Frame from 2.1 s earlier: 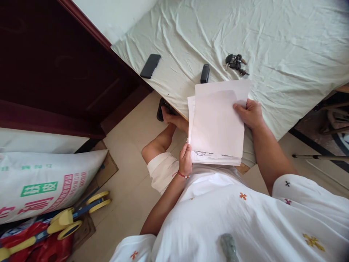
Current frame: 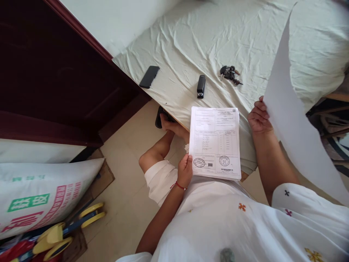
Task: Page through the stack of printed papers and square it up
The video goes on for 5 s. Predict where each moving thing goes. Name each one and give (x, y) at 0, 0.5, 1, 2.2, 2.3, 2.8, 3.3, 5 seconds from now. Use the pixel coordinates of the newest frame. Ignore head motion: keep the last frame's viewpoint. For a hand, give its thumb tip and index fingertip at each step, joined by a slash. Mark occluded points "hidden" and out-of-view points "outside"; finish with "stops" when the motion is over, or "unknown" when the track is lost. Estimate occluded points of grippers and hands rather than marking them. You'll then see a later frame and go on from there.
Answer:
blank white sheet of paper: (294, 120) (282, 113) hidden (298, 113) (298, 114) (296, 121) (308, 103) (224, 126)

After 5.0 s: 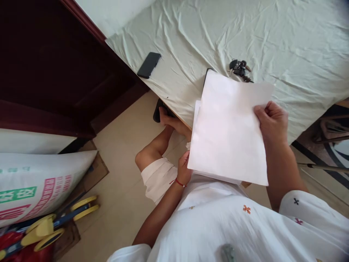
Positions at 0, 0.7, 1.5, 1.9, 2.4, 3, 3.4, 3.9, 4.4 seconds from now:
blank white sheet of paper: (231, 127) (220, 140) (218, 143) (221, 145) stops
left hand: (195, 153)/(198, 154) (189, 151)/(194, 151) (191, 150)/(192, 159) (193, 147)/(197, 148) (193, 148)/(198, 152) (193, 143)/(197, 146) (194, 142)/(196, 149) (194, 143)/(196, 150) (195, 137)/(198, 142)
right hand: (254, 109)/(257, 111) (240, 120)/(244, 126) (214, 105)/(211, 107) (222, 105)/(218, 110) (215, 106)/(211, 108) (212, 107)/(209, 110) (204, 112)/(195, 115) (215, 106)/(210, 108) (213, 109)/(209, 111)

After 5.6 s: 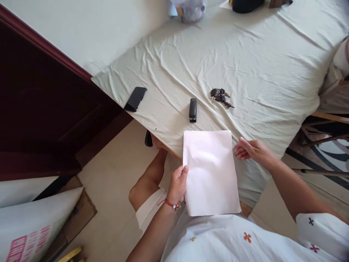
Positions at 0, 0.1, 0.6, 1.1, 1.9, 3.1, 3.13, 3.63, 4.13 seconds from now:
stack of printed papers: (210, 172) (213, 172) (217, 169) (220, 163) (228, 167) (223, 166) (223, 164) (218, 154) (217, 152)
blank white sheet of paper: (210, 171) (213, 171) (217, 168) (220, 162) (228, 166) (223, 165) (223, 163) (218, 153) (217, 152)
left hand: (190, 164)/(193, 169) (191, 162)/(194, 167) (194, 165)/(196, 172) (187, 145)/(188, 139) (200, 146)/(203, 142) (198, 126)/(191, 131) (197, 125)/(190, 130) (192, 121)/(188, 122) (186, 121)/(193, 113)
right hand: (236, 137)/(234, 150) (237, 141)/(233, 155) (232, 143)/(229, 144) (233, 141)/(228, 142) (206, 132)/(204, 136) (206, 124)/(204, 129) (205, 123)/(204, 128) (204, 117)/(203, 121) (206, 115)/(204, 118)

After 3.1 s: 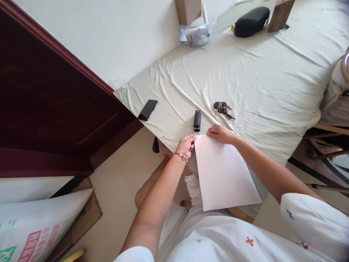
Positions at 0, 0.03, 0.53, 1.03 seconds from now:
stack of printed papers: (224, 173) (223, 172) (219, 162) (219, 160)
blank white sheet of paper: (224, 172) (223, 171) (219, 161) (219, 160)
left hand: (200, 135)/(194, 139) (200, 134)/(194, 138) (196, 130)/(192, 131) (190, 131)/(197, 123)
right hand: (208, 133)/(207, 138) (208, 133)/(207, 137) (206, 127)/(206, 130) (208, 125)/(207, 128)

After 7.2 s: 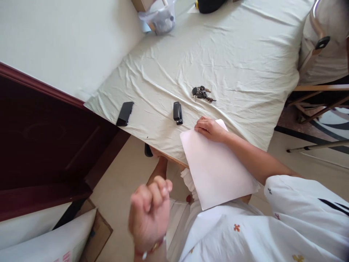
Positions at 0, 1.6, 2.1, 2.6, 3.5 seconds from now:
stack of printed papers: (217, 166) (192, 138) (192, 136) (197, 137) (187, 141)
blank white sheet of paper: (217, 165) (197, 128) (248, 108) (216, 103) (210, 113)
left hand: (135, 189)/(152, 205) (168, 138)/(172, 137) (169, 138)/(172, 136) (175, 139)/(160, 134) (175, 141)/(172, 140)
right hand: (195, 129)/(196, 134) (207, 113)/(213, 118) (228, 97)/(224, 106) (218, 104)/(219, 103) (219, 103)/(221, 102)

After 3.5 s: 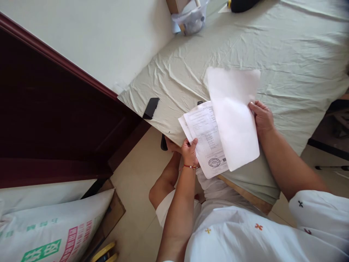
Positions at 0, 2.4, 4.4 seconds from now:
stack of printed papers: (207, 140) (209, 141) (217, 138)
blank white sheet of paper: (234, 115) (228, 125) (297, 84)
left hand: (197, 138)/(193, 137) (192, 136)/(194, 138) (198, 137)/(186, 131)
right hand: (247, 105)/(249, 104) (237, 113)/(244, 116) (257, 102)/(248, 104)

